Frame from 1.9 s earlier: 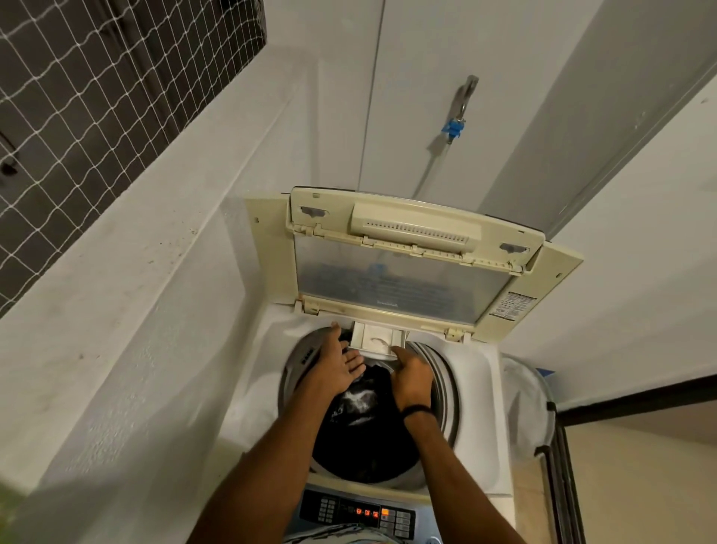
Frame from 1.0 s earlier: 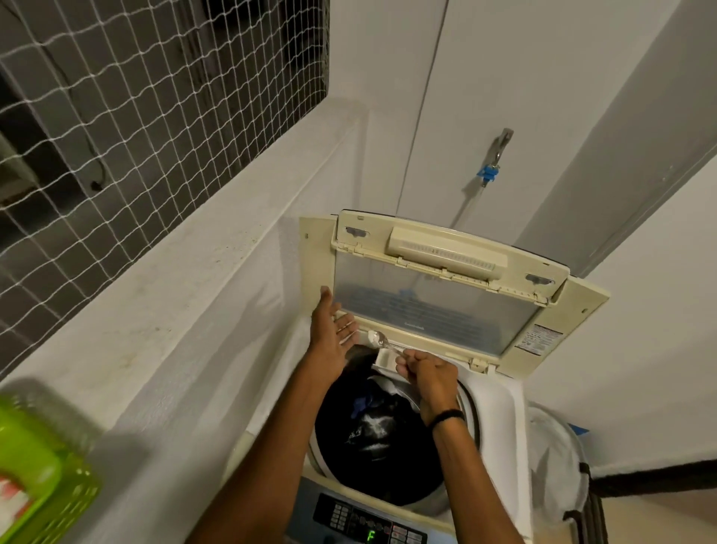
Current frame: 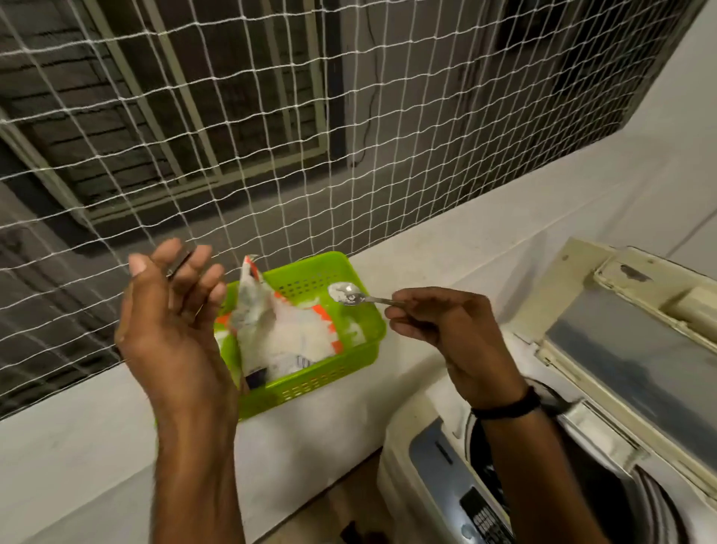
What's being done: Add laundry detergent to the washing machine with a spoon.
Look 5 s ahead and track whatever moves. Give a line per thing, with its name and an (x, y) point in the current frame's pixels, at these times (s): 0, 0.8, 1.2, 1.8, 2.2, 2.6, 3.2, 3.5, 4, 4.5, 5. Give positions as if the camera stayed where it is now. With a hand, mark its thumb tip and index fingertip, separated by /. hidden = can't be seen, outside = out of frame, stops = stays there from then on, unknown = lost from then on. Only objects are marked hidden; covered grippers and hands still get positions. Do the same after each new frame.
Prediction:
metal spoon: (372, 298) (296, 329) (294, 342) (306, 315) (326, 307) (422, 306) (627, 390) (663, 441) (620, 443) (630, 413) (572, 324)
left hand: (134, 264)/(180, 247) (202, 279)/(244, 296) (205, 279)/(247, 296) (193, 269)/(228, 275) (198, 265)/(235, 262) (335, 249)/(363, 254) (560, 303)/(571, 320) (595, 371)/(596, 385) (579, 395)/(580, 428) (573, 360)/(574, 383) (492, 256)/(501, 257)
right hand: (408, 309)/(393, 303) (310, 320)/(310, 324) (314, 321)/(315, 336) (351, 303)/(336, 309) (376, 306)/(357, 304) (480, 320)/(460, 312) (678, 430)/(665, 415) (685, 476)/(687, 469) (630, 487)/(623, 455) (646, 441)/(643, 434) (597, 349)/(586, 336)

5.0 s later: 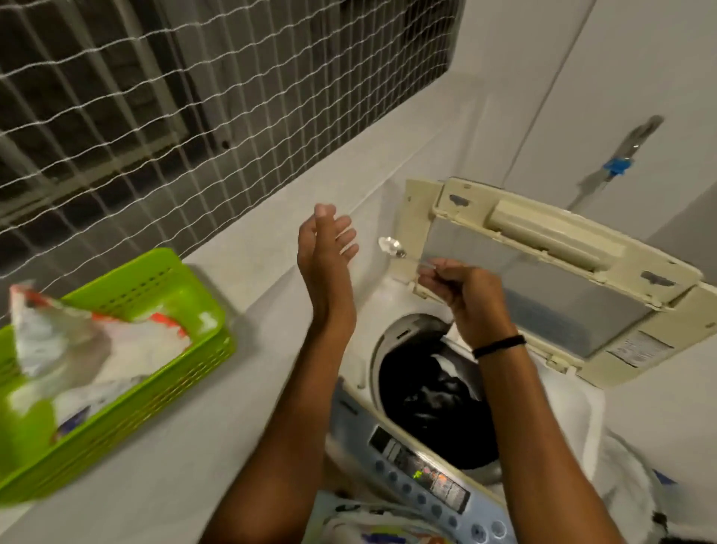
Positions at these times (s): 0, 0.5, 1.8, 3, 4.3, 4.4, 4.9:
metal spoon: (410, 257) (157, 286) (127, 333) (319, 252) (487, 345) (489, 344) (498, 331)
left hand: (311, 211)/(328, 210) outside outside/(13, 307) (195, 190)/(247, 200) (455, 307)/(464, 337) (455, 308)/(464, 338) (449, 291)/(453, 314)
right hand: (433, 273)/(423, 264) (204, 278)/(193, 284) (175, 296)/(163, 313) (378, 258)/(358, 254) (499, 368)/(493, 350) (502, 368)/(495, 350) (508, 346)/(503, 339)

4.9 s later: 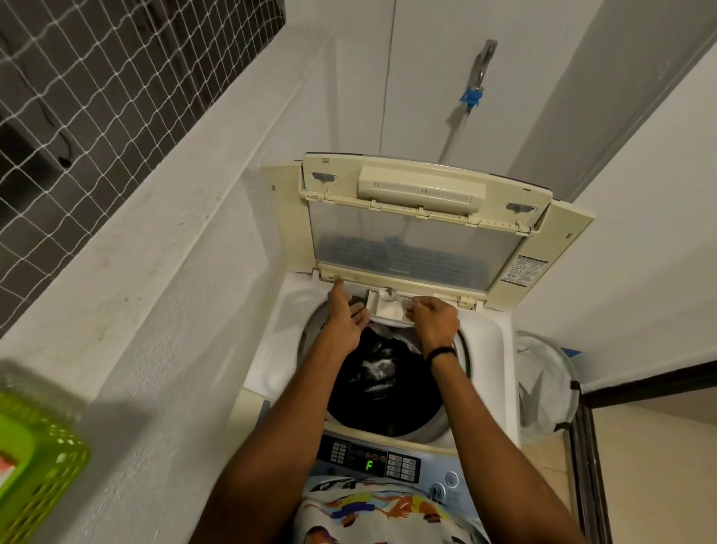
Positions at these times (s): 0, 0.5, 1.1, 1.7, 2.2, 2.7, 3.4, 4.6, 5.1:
metal spoon: (401, 298) (317, 290) outside outside outside outside outside (408, 305) (402, 310)
left hand: (343, 276)/(358, 295) (206, 262)/(241, 264) outside outside outside outside outside (335, 281)/(360, 304) (349, 285)/(365, 310)
right hand: (414, 310)/(408, 304) (339, 298)/(333, 292) (11, 409)/outside outside outside outside (35, 382)/outside (421, 317)/(413, 309) (419, 332)/(407, 310)

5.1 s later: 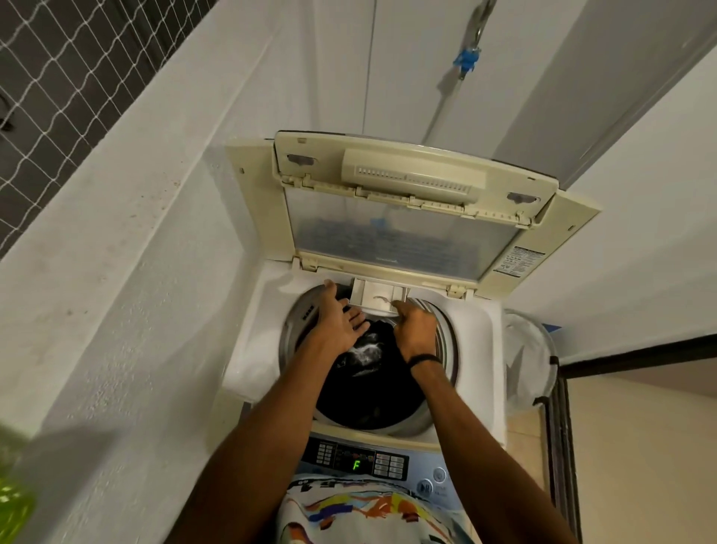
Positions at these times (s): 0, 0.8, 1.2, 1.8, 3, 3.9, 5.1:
metal spoon: (389, 303) (367, 300) (204, 318) outside outside outside (384, 301)
left hand: (332, 278)/(350, 301) (274, 269)/(302, 277) outside/(2, 297) outside outside outside (334, 286)/(350, 307)
right hand: (407, 326)/(394, 302) (383, 316)/(377, 307) (253, 328)/(234, 323) outside outside (38, 431)/outside (402, 329)/(391, 307)

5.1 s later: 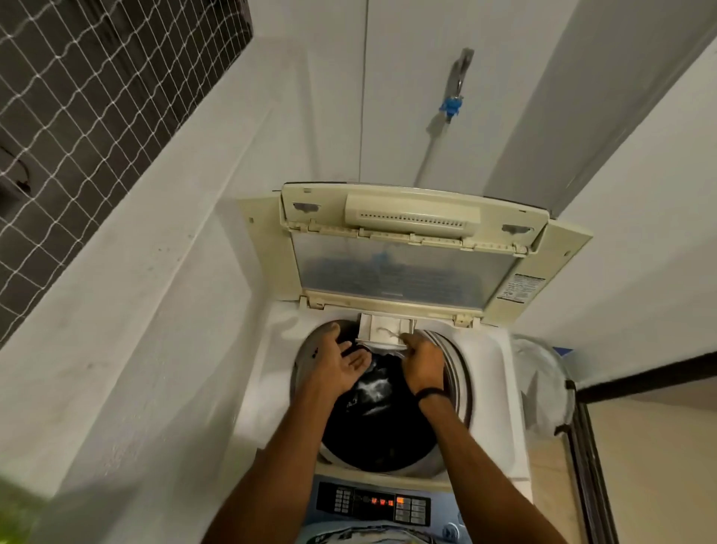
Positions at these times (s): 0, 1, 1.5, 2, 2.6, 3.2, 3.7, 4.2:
metal spoon: (392, 334) (356, 325) (90, 424) outside outside outside hidden hidden
left hand: (342, 323)/(359, 343) (284, 304)/(305, 309) outside unknown
right hand: (412, 362)/(399, 340) (381, 340)/(375, 332) (164, 418)/(136, 417) outside outside (300, 362)/(294, 364) (400, 340)/(397, 347) (395, 342)/(404, 339)

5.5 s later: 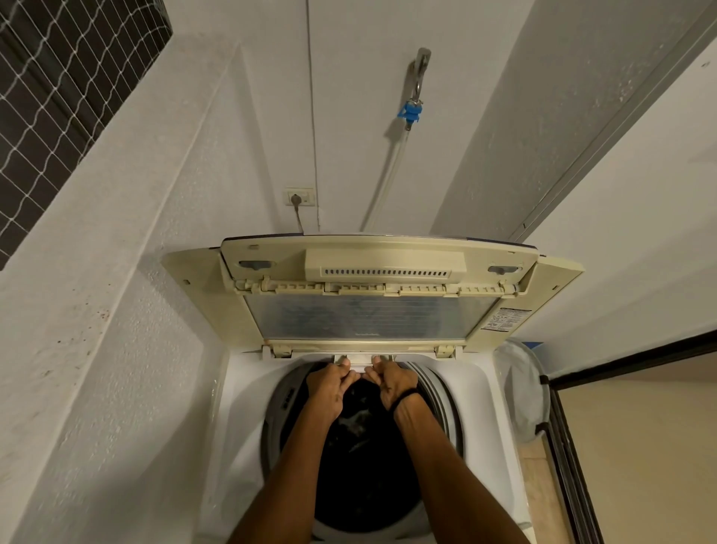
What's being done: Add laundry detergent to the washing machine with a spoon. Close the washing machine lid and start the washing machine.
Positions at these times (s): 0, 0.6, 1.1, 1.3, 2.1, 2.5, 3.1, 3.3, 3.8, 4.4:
folding washing machine lid: (373, 301) (373, 301) (373, 301) (373, 301) (373, 301) (373, 301) (378, 313) (380, 350) (370, 459) (378, 475)
left hand: (349, 366)/(349, 365) (351, 364)/(351, 366) (351, 359)/(351, 368) (350, 360)/(350, 365) (350, 362)/(351, 369) (337, 345)/(337, 353) (365, 253)/(332, 250) (368, 311)/(331, 293) outside outside
right hand: (373, 361)/(372, 362) (369, 365)/(368, 365) (372, 359)/(377, 364) (371, 358)/(384, 362) (365, 366)/(374, 372) (368, 357)/(365, 365) (386, 254)/(412, 266) (386, 325)/(435, 337) outside outside

